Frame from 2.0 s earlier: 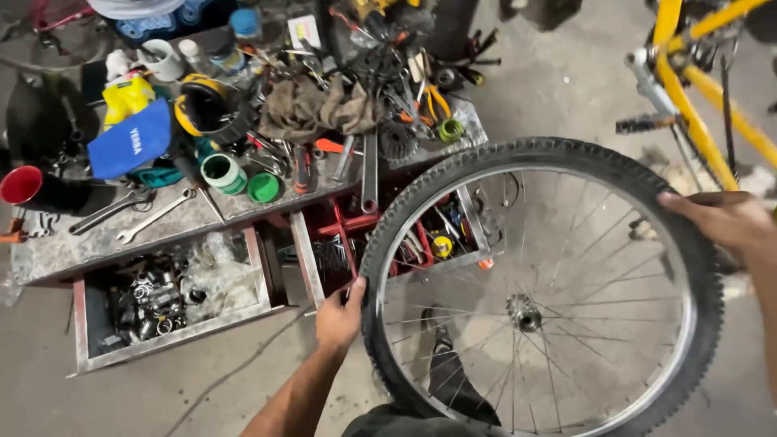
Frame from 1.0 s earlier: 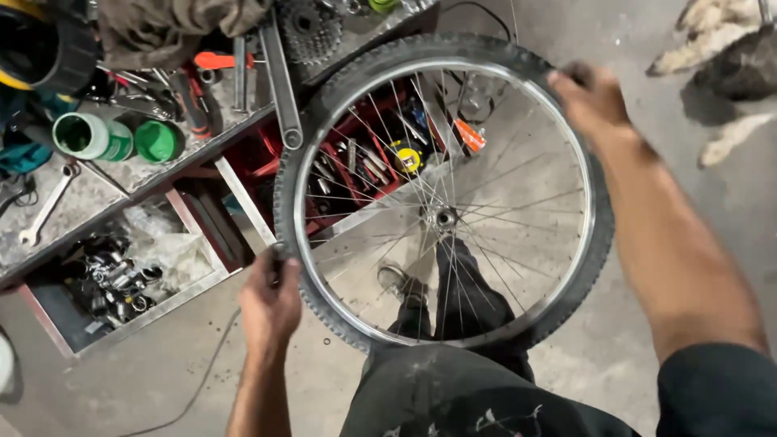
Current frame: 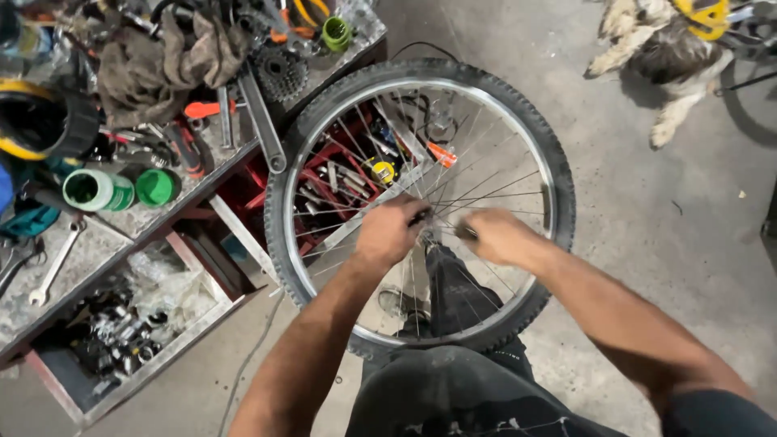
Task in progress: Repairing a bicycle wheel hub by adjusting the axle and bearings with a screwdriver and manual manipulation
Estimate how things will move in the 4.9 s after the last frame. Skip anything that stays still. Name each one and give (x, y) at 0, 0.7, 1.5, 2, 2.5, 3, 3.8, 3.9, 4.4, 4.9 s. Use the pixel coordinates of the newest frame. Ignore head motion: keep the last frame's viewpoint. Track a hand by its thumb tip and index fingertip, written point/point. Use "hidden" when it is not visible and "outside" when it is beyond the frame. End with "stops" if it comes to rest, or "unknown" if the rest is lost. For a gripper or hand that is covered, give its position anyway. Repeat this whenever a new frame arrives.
bicycle wheel with knobby tire: (420, 214) (419, 212) (430, 211) (443, 209) (435, 205) (434, 205) (429, 204) (431, 204) (432, 201) (443, 197)
left hand: (423, 226)/(428, 209) (415, 229)/(423, 209) (420, 230)/(429, 213) (411, 232)/(422, 215) (425, 229)/(430, 212) (415, 227)/(415, 214) (432, 233)/(423, 225) (427, 230)/(421, 225) (423, 223)/(418, 222) (427, 217)/(435, 203)
right hand: (467, 257)/(472, 248) (424, 224)/(427, 217) (449, 209)/(449, 202) (441, 240)/(440, 222) (426, 230)/(425, 229) (425, 237)/(428, 232) (412, 234)/(426, 230) (414, 233)/(425, 229) (417, 232)/(423, 226) (436, 238)/(439, 230)

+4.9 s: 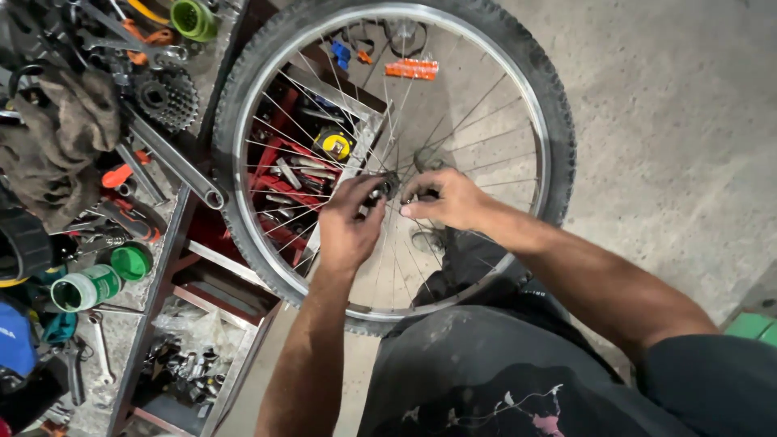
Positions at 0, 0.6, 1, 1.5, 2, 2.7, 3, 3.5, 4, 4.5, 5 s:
bicycle wheel with knobby tire: (393, 160) (407, 152) (409, 148) (407, 148) (413, 147) (414, 145) (418, 141) (419, 145) (424, 143) (424, 138) (423, 137)
steel hub axle: (370, 200) (379, 210) (376, 199) (377, 196) (373, 207) (375, 198) (375, 198) (379, 200) (377, 203) (381, 194) (384, 191)
left hand: (380, 196)/(381, 179) (385, 211)/(383, 196) (389, 200)/(381, 188) (391, 197)/(371, 205) (375, 216)/(370, 207) (384, 202)/(367, 210) (380, 207)/(374, 201) (381, 202)/(378, 192) (374, 220)/(370, 203) (382, 211)/(377, 197) (383, 212)/(377, 195)
right hand: (402, 210)/(404, 198) (415, 281)/(417, 283) (417, 250)/(423, 254) (420, 250)/(426, 250) (428, 247)/(428, 245) (430, 237)/(430, 235) (425, 228)/(425, 219) (389, 204)/(385, 183) (402, 202)/(404, 185) (400, 212)/(399, 210) (391, 214)/(390, 210)

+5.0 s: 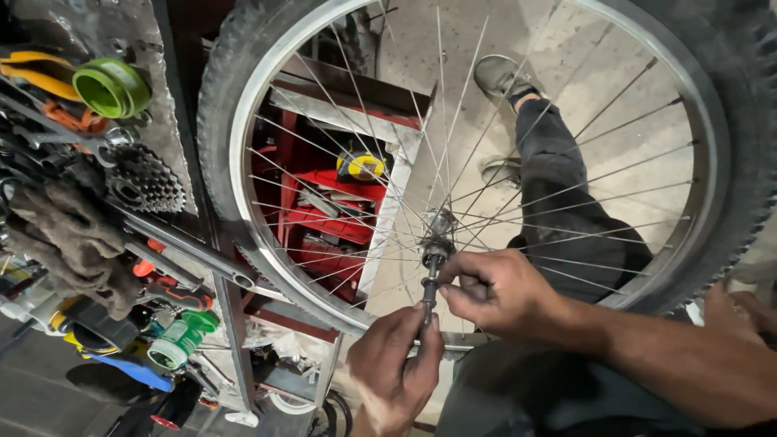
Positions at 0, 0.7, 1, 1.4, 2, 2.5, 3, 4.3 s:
bicycle wheel with knobby tire: (480, 158) (480, 154) (470, 158) (465, 158) (521, 188) (328, 230) hidden (490, 245)
steel hub axle: (430, 291) (429, 304) (430, 315) (401, 303) (493, 293) hidden hidden (501, 360)
left hand: (432, 324)/(419, 308) (438, 326)/(424, 311) (440, 320)/(429, 309) (412, 305)/(390, 288) (500, 300)/(474, 307) (436, 322)/(386, 319) unknown
right hand: (444, 294)/(443, 285) (460, 273)/(461, 262) (451, 279)/(445, 241) (428, 266)/(434, 247) (501, 252)/(532, 216) (503, 172)/(485, 151) unknown

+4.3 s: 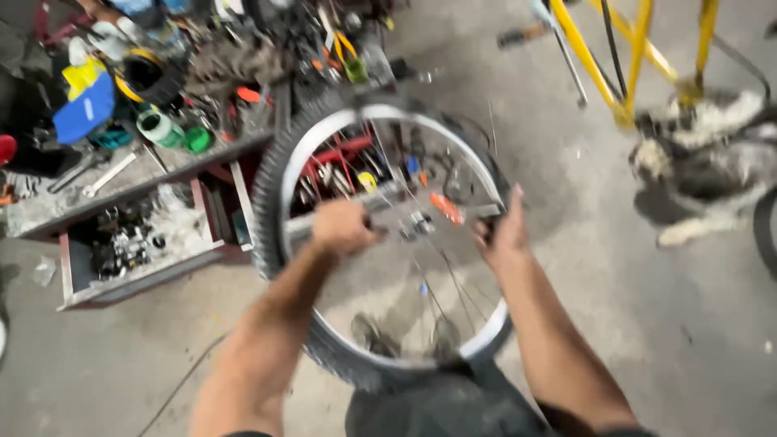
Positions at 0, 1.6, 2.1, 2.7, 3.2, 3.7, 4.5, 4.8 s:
bicycle wheel with knobby tire: (388, 237) (364, 227) stops
steel hub axle: (379, 228) (294, 191) (297, 182) (302, 170) (279, 185) (252, 193) (371, 214) (362, 199)
orange and black screwdriver: (227, 115) (227, 115) (227, 115) (227, 115) (227, 115) (227, 115) (231, 107) (179, 96)
small ball bearing ring: hidden hidden hidden hidden (277, 158) (251, 174) hidden hidden
left hand: (384, 238)/(364, 232) (314, 166)/(329, 173) unknown
right hand: (517, 188)/(485, 206) (350, 73)/(350, 73) (357, 35)/(361, 26) (338, 80)/(343, 69) (294, 162)/(286, 138) (249, 165)/(239, 164) (370, 196)/(365, 202) (366, 179)/(348, 188)

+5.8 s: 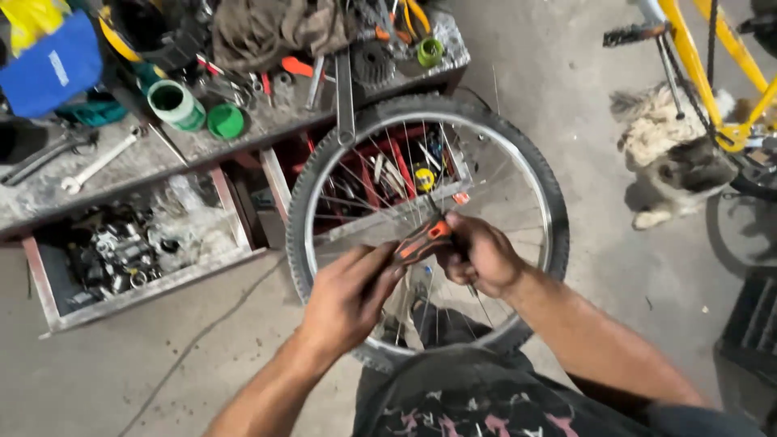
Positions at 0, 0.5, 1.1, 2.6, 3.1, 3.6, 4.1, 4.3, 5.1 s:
steel hub axle: (454, 246) (455, 251) (459, 263) hidden (382, 268) (358, 226) (393, 248) (397, 237) (382, 186)
orange and black screwdriver: (415, 246) (421, 252) (397, 245) (385, 263) (311, 262) (298, 255) (332, 255) (332, 241) (298, 245)
small ball bearing ring: hidden hidden hidden hidden (481, 263) (500, 212) (448, 202) (447, 197) (361, 206)
left hand: (402, 272)/(397, 248) (406, 281)/(399, 248) (386, 272)/(385, 242) (419, 274)/(406, 274) (344, 263)/(342, 271) (324, 252)/(330, 253) (357, 266)/(359, 261) (361, 253)/(363, 253) (348, 244)/(346, 224)
right hand: (453, 211)/(440, 239) (458, 223)/(420, 236) (453, 228)/(441, 237) (432, 285)/(425, 275) (486, 261)/(476, 249) (501, 215)/(494, 202) (457, 206)/(444, 193) (457, 196)/(440, 191) (383, 204)/(366, 187)

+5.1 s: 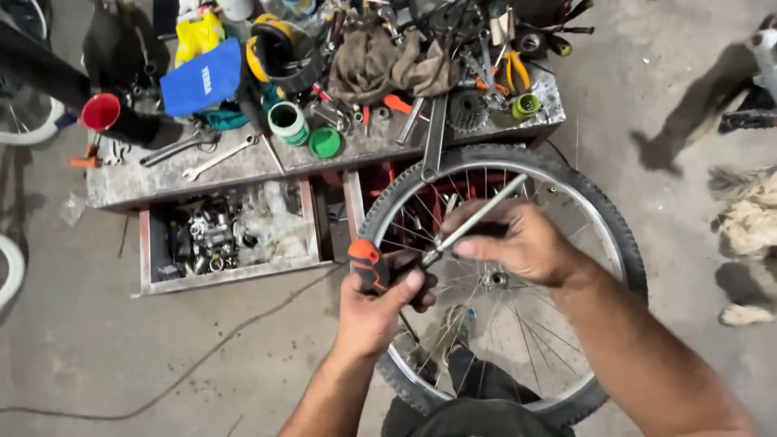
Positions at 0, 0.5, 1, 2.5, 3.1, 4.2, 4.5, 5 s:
steel hub axle: (461, 231) (476, 245) (500, 252) (483, 210) (481, 229) (484, 218) (473, 227) (465, 240)
orange and black screwdriver: (374, 273) (371, 265) (390, 256) (458, 253) (444, 253) (451, 262) (392, 224) (420, 216)
small ball bearing ring: (438, 246) (438, 264) (447, 273) (502, 238) (503, 253) (499, 248) (492, 254) (482, 263)
left hand: (417, 280)/(417, 259) (417, 269)/(421, 263) (429, 271)/(437, 273) (443, 278)/(435, 239) (444, 291)/(458, 253) (440, 287)/(439, 248) (433, 244)/(415, 215) (468, 227)/(452, 221)
right hand: (460, 248)/(447, 230) (449, 277)/(433, 249) (453, 289)/(442, 262) (522, 224)/(496, 245) (513, 231)/(475, 250) (513, 231)/(482, 234) (505, 224)/(469, 244) (488, 276)/(475, 256)

